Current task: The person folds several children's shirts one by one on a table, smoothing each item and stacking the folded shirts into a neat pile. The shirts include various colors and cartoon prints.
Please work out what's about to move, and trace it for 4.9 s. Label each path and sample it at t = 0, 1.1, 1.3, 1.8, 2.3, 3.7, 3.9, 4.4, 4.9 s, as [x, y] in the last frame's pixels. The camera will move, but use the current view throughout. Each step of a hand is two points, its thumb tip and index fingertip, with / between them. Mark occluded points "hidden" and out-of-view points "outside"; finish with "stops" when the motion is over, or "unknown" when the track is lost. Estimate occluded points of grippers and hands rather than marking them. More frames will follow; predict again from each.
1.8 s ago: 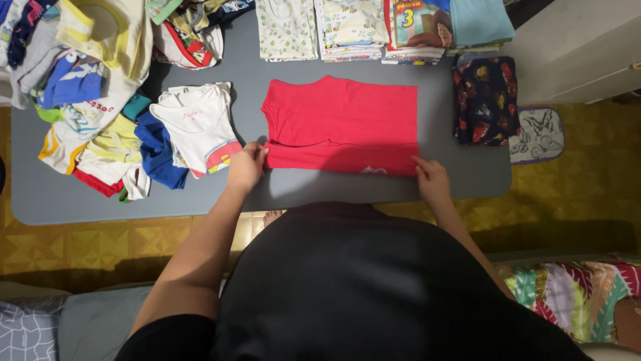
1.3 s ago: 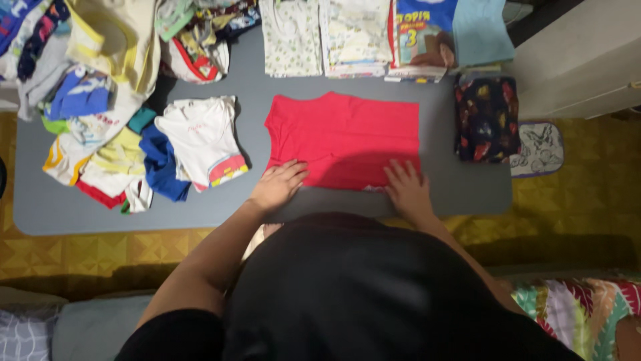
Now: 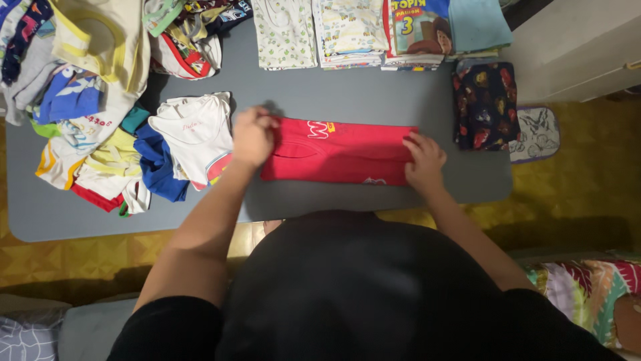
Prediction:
red Mickey shirt: [340, 151] [333, 145] [335, 148] [337, 144] [353, 127] [482, 8] stops
left hand: [266, 128]/[275, 125] [299, 118]/[316, 128] [312, 139]/[306, 130] [296, 142]/[288, 129] [339, 140]/[356, 126] [461, 49]/[463, 14] [482, 71]/[478, 41] [485, 80]/[473, 56] [352, 139]/[349, 119]
right hand: [411, 164]/[405, 144] [342, 138]/[347, 112] [349, 143]/[349, 125] [364, 145]/[378, 138] [363, 176]/[361, 151] [497, 21]/[507, 3] [456, 16]/outside [456, 8]/outside [378, 130]/[372, 124]

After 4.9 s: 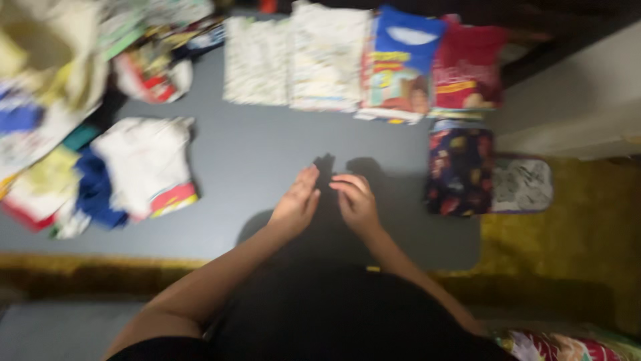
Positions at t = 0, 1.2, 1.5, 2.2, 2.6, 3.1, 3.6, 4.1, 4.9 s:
white SpongeBob tank top: [147, 166] [207, 201] [214, 191] [293, 174] [299, 168] [297, 127] [298, 170] [294, 178] [298, 176]
left hand: [317, 192]/[317, 171] [179, 193]/[180, 190] [213, 207]/[211, 199] [229, 184]/[218, 162] [244, 131]/[228, 108] [187, 119]/[185, 113] [235, 192]/[230, 174] [216, 211]/[209, 200] [215, 201]/[206, 191]
right hand: [342, 190]/[335, 185] [232, 184]/[246, 168] [239, 197]/[249, 164] [355, 180]/[379, 170] [361, 170]/[376, 156] [400, 162]/[405, 154] [360, 196]/[356, 183] [368, 217]/[371, 215] [377, 218]/[392, 202]

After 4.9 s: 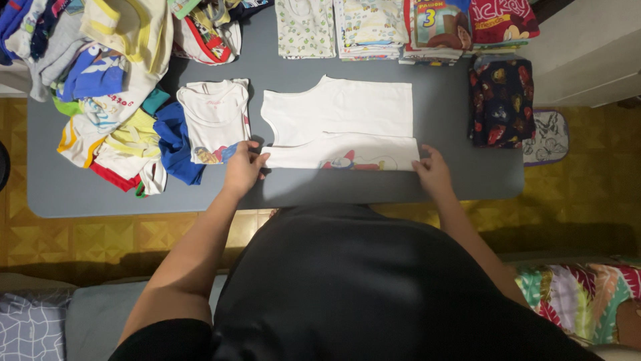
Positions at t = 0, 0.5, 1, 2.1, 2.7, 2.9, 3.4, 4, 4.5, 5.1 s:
white SpongeBob tank top: [340, 125] [341, 125] [343, 131] [367, 149] [328, 145] [330, 145] [329, 141] [387, 10] outside outside
left hand: [266, 155]/[255, 148] [269, 122]/[260, 97] [275, 106]/[271, 98] [286, 136]/[293, 119] [302, 132]/[305, 135] [299, 139]/[296, 135] [311, 126]/[321, 139] [358, 46]/outside [366, 28]/[362, 8] [369, 19]/outside
right hand: [414, 163]/[426, 148] [411, 120]/[420, 101] [398, 101]/[400, 93] [433, 146]/[447, 135] [335, 138]/[341, 113] [342, 148]/[350, 127] [353, 140]/[358, 135] [412, 27]/outside [408, 13]/outside [373, 17]/outside

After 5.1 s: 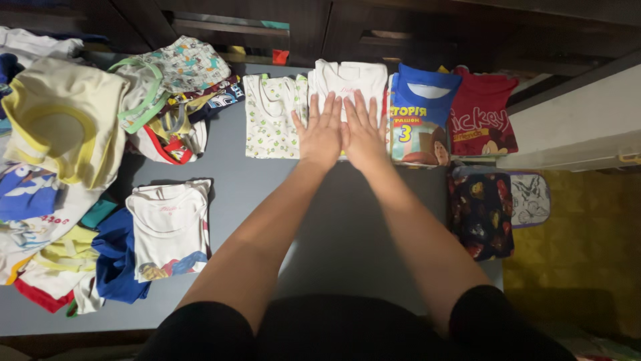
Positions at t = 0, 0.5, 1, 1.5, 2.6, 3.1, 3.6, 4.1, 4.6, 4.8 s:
white Superman tank top: [169, 230] [169, 230] [169, 230] [219, 228] [283, 260] [287, 210] [277, 281] [266, 296] [288, 274] [325, 255]
left hand: [340, 126]/[339, 97] [318, 176]/[314, 146] [215, 282]/[190, 244] [221, 281]/[227, 267] [261, 244]/[255, 236] [170, 233]/[166, 229] [291, 294]/[271, 246] [287, 307]/[296, 272] [291, 289]/[297, 261] [246, 311]/[254, 283]
right hand: [345, 124]/[347, 98] [328, 165]/[332, 141] [249, 269]/[236, 261] [243, 240]/[247, 220] [276, 239]/[277, 215] [380, 201]/[383, 187] [294, 250]/[293, 238] [279, 303]/[264, 254] [308, 264]/[306, 246] [388, 221]/[387, 211]

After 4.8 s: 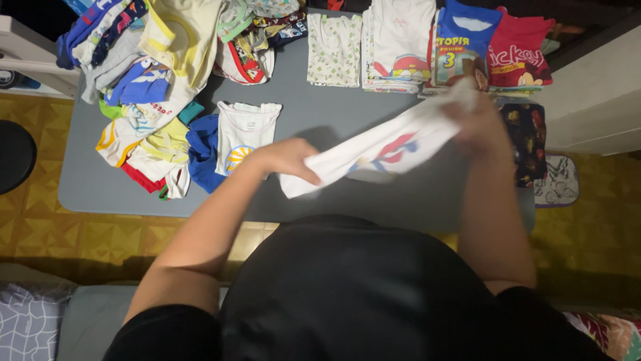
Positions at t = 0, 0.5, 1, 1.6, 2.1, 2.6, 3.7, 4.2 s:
white Superman tank top: [381, 146] [405, 94] [354, 146] [353, 141] [353, 141] [353, 147] [348, 158] [387, 158]
left hand: [315, 185]/[318, 171] [276, 97]/[271, 89] [281, 178]/[281, 172] [284, 160]/[276, 162] [289, 116]/[292, 102] [286, 118]/[287, 114] [312, 153]/[301, 128] [291, 135]/[287, 120]
right hand: [440, 109]/[439, 103] [508, 101]/[512, 107] [423, 186]/[418, 179] [421, 177]/[428, 171] [403, 121]/[402, 110] [406, 126]/[408, 118] [409, 155]/[425, 146] [455, 152]/[470, 136]

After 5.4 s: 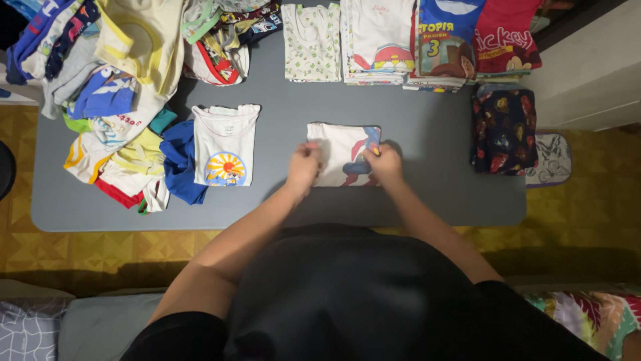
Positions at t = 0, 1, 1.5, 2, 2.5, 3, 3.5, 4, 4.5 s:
white Superman tank top: [345, 154] [411, 1] [389, 29] [381, 24] stops
white sun-print tank top: [224, 145] [224, 145] [224, 145] [224, 145] [224, 145] [224, 145] [222, 145] [294, 125] [379, 150]
left hand: [317, 149]/[318, 149] outside [361, 27]/[350, 7] [387, 35]/[376, 4] [348, 45]/[339, 19] [252, 174]/[247, 161] [205, 163]/[197, 161] [254, 180]/[251, 167] [340, 187]/[323, 127]
right hand: [365, 152]/[373, 155] [443, 14]/outside [413, 39]/[424, 14] [382, 15]/outside [394, 24]/[395, 8] [279, 171]/[273, 168] [235, 165]/[234, 153] [327, 115]/[330, 102] [391, 118]/[381, 105]

